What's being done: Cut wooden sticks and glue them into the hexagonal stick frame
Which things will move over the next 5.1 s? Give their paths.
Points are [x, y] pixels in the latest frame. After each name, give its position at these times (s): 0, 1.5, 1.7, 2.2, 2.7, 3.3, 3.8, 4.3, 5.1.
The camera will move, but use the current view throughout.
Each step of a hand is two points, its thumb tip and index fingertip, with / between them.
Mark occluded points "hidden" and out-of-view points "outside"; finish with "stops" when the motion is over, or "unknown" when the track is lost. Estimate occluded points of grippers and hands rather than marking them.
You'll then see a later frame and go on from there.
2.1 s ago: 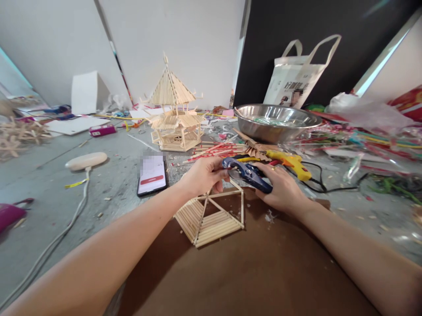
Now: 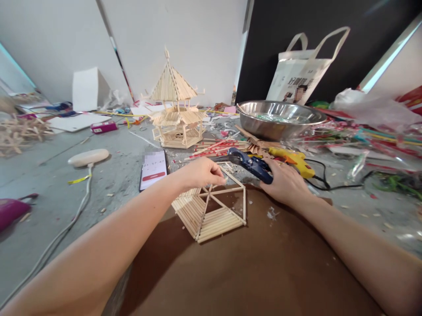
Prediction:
yellow hot glue gun: [294, 160] [294, 160] [294, 160] [294, 160] [294, 160] [304, 146] [288, 155] [262, 181] [263, 179]
short wooden stick: [220, 184] [215, 209] [215, 208] [214, 209] [215, 207] [223, 176] [217, 161] stops
left hand: [226, 183]/[222, 183] [219, 208]/[216, 209] [219, 208]/[216, 208] [219, 209]/[217, 209] [219, 205]/[217, 205] [229, 172]/[225, 177] [221, 156]/[217, 162] stops
right hand: [260, 180]/[262, 160] [259, 182]/[258, 162] [259, 182]/[258, 163] [251, 180]/[262, 163] [258, 172]/[262, 160] [305, 153]/[308, 153] [277, 162]/[280, 154] [254, 185]/[254, 183] [256, 187]/[254, 183]

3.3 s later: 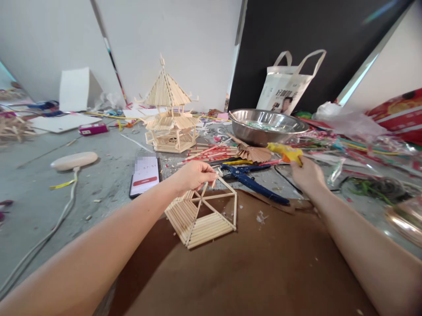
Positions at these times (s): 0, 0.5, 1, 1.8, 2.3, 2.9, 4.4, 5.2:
yellow hot glue gun: [289, 154] [274, 162] [251, 186] [252, 184] [255, 179] [259, 172] hidden [276, 163]
short wooden stick: [214, 182] [209, 167] [207, 166] [209, 165] [210, 165] [217, 170] [210, 186] [206, 212]
left hand: [220, 177]/[216, 182] [213, 162]/[209, 167] [210, 160]/[206, 167] [211, 161]/[209, 165] [212, 161]/[209, 167] [218, 169]/[215, 176] [217, 181]/[214, 183] [211, 212]/[209, 209]
right hand: [290, 160]/[292, 160] [265, 168]/[267, 161] [243, 190]/[243, 188] [245, 192]/[244, 188] unknown

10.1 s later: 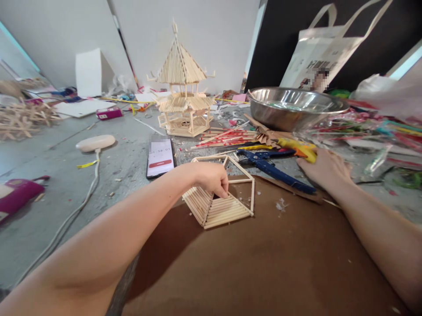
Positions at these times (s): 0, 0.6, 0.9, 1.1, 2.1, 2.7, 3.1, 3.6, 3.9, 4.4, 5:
left hand: [225, 197]/[224, 196] [226, 197]/[224, 196] [225, 197]/[224, 196] [225, 197]/[224, 196] [230, 156]/[218, 164] [224, 152]/[220, 156] [217, 155]/[217, 156] [210, 155]/[210, 155] [214, 157]/[213, 158] [215, 156]/[213, 157] [216, 153]/[215, 155]
right hand: [297, 156]/[312, 152] [297, 157]/[312, 154] [297, 156]/[312, 154] [297, 156]/[312, 154] [300, 151]/[299, 152] [291, 155]/[286, 155] [301, 155]/[299, 151] [279, 154]/[276, 156] [247, 154]/[247, 157] [239, 154]/[240, 149] [238, 151]/[235, 152]

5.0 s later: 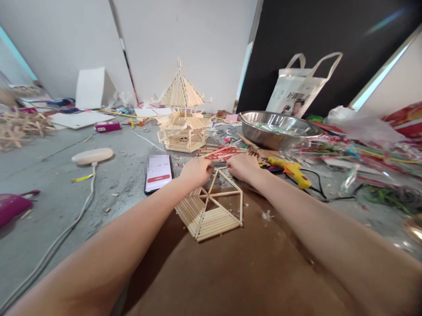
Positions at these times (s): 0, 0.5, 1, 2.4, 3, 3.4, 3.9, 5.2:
short wooden stick: [220, 163] [222, 157] [232, 176] [218, 169] [204, 159] [213, 153] [247, 176] [246, 187]
left hand: [212, 169]/[211, 171] [216, 167]/[216, 168] [234, 181]/[229, 182] [218, 169]/[214, 171] [206, 162]/[204, 161] [210, 157]/[210, 150] [250, 177]/[251, 171] [249, 192]/[241, 195]
right hand: [232, 168]/[229, 168] [229, 158]/[229, 161] [236, 175]/[235, 177] [248, 180]/[247, 181] [251, 179]/[248, 179] [262, 167]/[259, 168] unknown

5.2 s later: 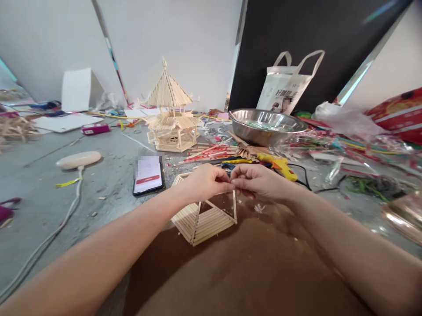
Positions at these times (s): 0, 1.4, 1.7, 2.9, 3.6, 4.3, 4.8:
short wooden stick: [231, 183] [206, 207] [207, 208] [226, 189] [257, 178] [301, 162] outside
left hand: [234, 188]/[228, 191] [208, 208]/[204, 209] [208, 208]/[205, 209] [227, 185]/[226, 185] outside/[288, 307] [293, 163]/[303, 173] outside
right hand: [233, 183]/[235, 184] [227, 195]/[227, 200] [226, 205]/[216, 203] [231, 188]/[231, 195] [275, 142]/[270, 148] [312, 103]/[304, 106] [326, 83]/[322, 85]

